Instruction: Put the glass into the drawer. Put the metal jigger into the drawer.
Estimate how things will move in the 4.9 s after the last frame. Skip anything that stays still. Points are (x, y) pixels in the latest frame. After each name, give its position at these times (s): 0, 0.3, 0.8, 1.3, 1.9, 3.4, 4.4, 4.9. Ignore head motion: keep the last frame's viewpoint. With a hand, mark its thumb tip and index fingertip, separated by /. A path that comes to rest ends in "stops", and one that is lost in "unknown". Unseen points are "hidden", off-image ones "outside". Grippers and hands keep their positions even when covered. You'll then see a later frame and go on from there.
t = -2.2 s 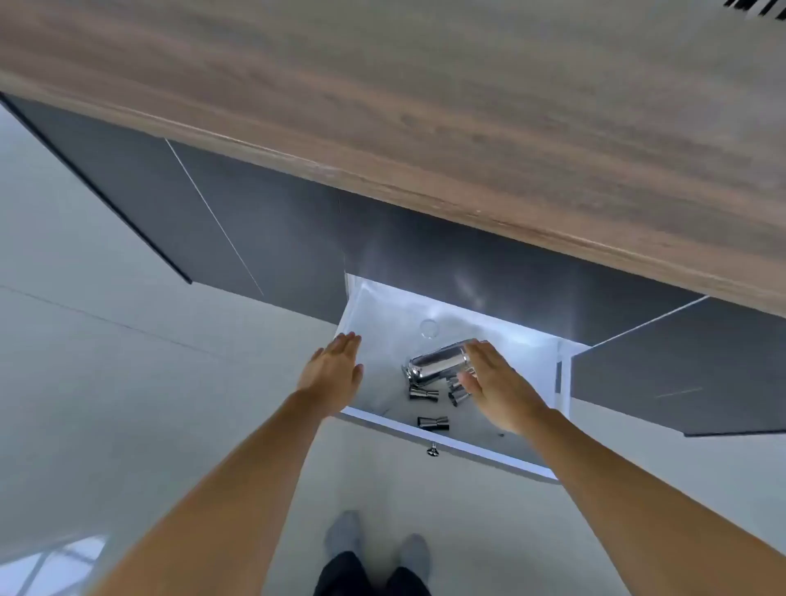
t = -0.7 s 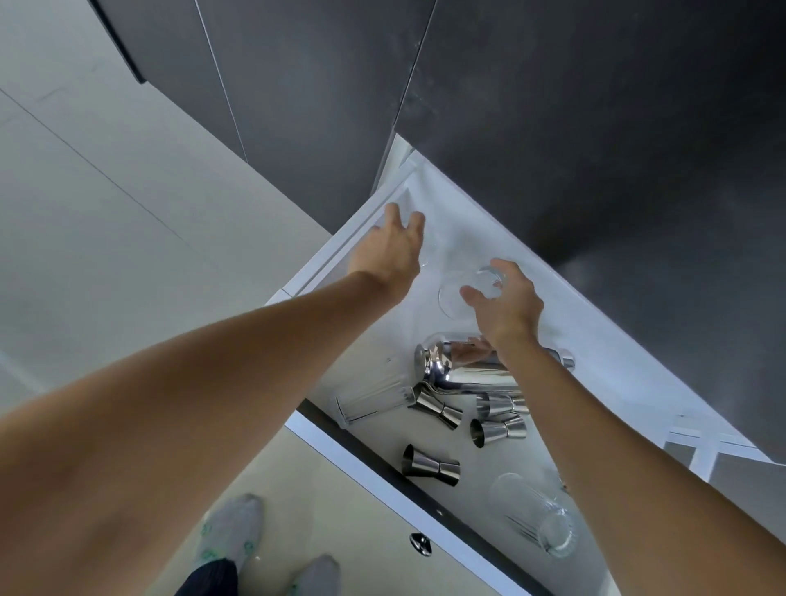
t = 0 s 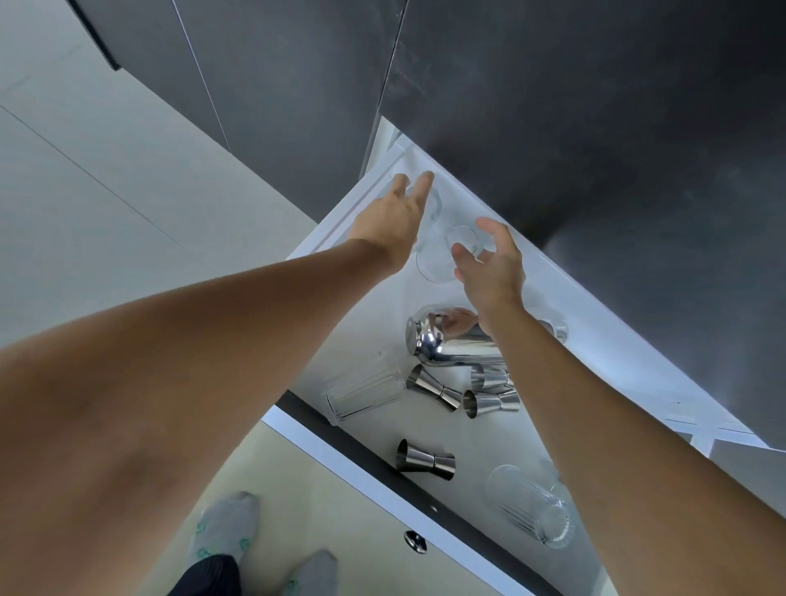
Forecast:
ribbed clear glass: (364, 390) (364, 390) (373, 380) (355, 343) (353, 304) (384, 253) stops
ribbed clear glass: (529, 505) (529, 505) (526, 500) (520, 472) (390, 354) (431, 287) stops
steel jigger: (435, 387) (435, 387) (435, 387) (435, 387) (435, 387) (435, 387) (465, 365) (432, 367)
steel jigger: (425, 461) (425, 461) (425, 461) (425, 461) (425, 461) (425, 461) (425, 461) (437, 410)
steel cocktail shaker: (473, 338) (473, 338) (473, 338) (473, 338) (473, 338) (538, 355) (569, 371) (569, 371)
left hand: (399, 234)/(424, 166) (396, 326)/(384, 267) (348, 425)/(342, 364) (347, 372)/(329, 334) (344, 323)/(366, 276) (418, 316)/(448, 268) (447, 398)/(461, 373) (404, 365)/(417, 358)
right hand: (454, 242)/(475, 217) (489, 336)/(488, 320) (505, 530)/(528, 481) (503, 492)/(526, 455) (383, 376)/(394, 335) (493, 380)/(480, 332) (523, 432)/(536, 416) (437, 430)/(443, 400)

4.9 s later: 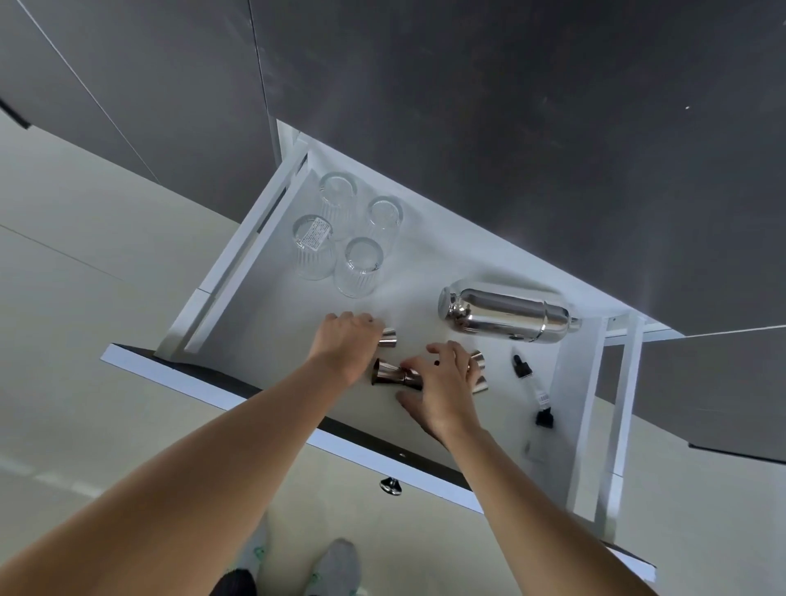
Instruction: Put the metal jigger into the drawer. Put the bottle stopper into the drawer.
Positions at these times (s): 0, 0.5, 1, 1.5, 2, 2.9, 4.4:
steel jigger: (382, 337) (319, 313) (295, 297) stops
steel jigger: (397, 375) (380, 366) (329, 314) stops
steel jigger: (473, 361) (473, 361) (473, 361) (464, 350) (439, 378) (278, 338) (282, 344)
steel jigger: (478, 385) (478, 385) (478, 385) (460, 374) (452, 402) (307, 352) (315, 352)
clear bottle stopper with black top: (523, 369) (523, 369) (523, 369) (523, 369) (523, 369) (523, 369) (468, 387)
clear bottle stopper with black top: (544, 420) (544, 420) (544, 420) (544, 420) (544, 420) (544, 420) (449, 416)
left hand: (356, 341)/(368, 332) (321, 333)/(318, 316) (307, 309)/(297, 297) (413, 362)/(437, 340) (405, 369)/(422, 355) (285, 342)/(293, 326) (420, 415)/(430, 389)
right hand: (400, 393)/(402, 365) (381, 370)/(386, 351) (326, 322)/(333, 307) (466, 376)/(485, 360) (456, 390)/(459, 400) (307, 374)/(318, 341) (465, 405)/(470, 408)

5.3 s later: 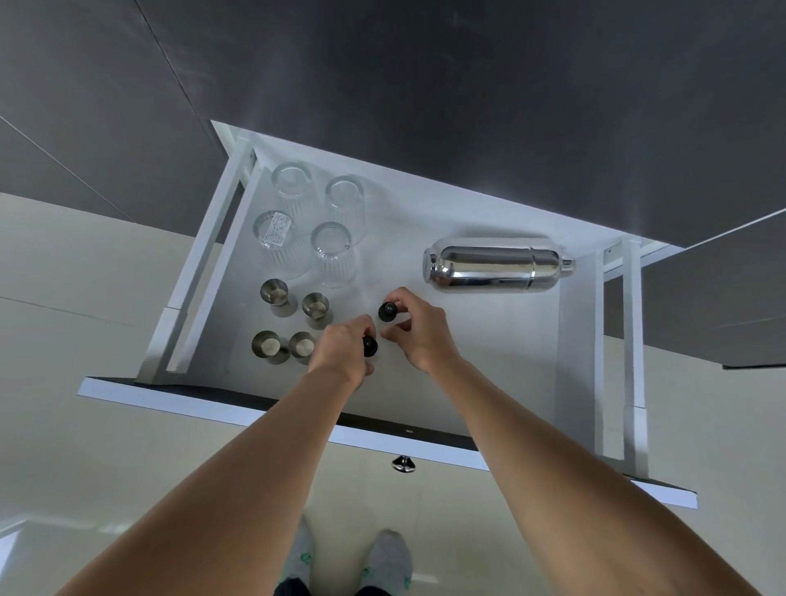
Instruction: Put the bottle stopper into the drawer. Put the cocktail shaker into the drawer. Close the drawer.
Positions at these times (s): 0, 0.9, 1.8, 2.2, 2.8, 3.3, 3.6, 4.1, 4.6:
white drawer with dark front: (405, 313) (405, 313) (405, 313) (405, 313) (405, 313) (417, 318) (418, 308) (423, 270) (433, 227)
steel cocktail shaker: (496, 267) (493, 266) (545, 331) (548, 364) (575, 370) (584, 369) stops
left hand: (362, 365)/(371, 342) (401, 309)/(407, 273) (531, 380)/(524, 361) (525, 405)/(525, 362) (551, 417)/(542, 354) (340, 435)/(229, 397) (328, 414)/(214, 375) (355, 312)/(253, 276) (370, 224)/(294, 182)
right hand: (386, 333)/(385, 312) (490, 268)/(498, 243) (555, 337)/(537, 316) (561, 408)/(557, 353) (594, 408)/(589, 368) (513, 464)/(613, 474) (498, 433)/(584, 442) (491, 348)/(586, 351) (503, 255)/(595, 274)

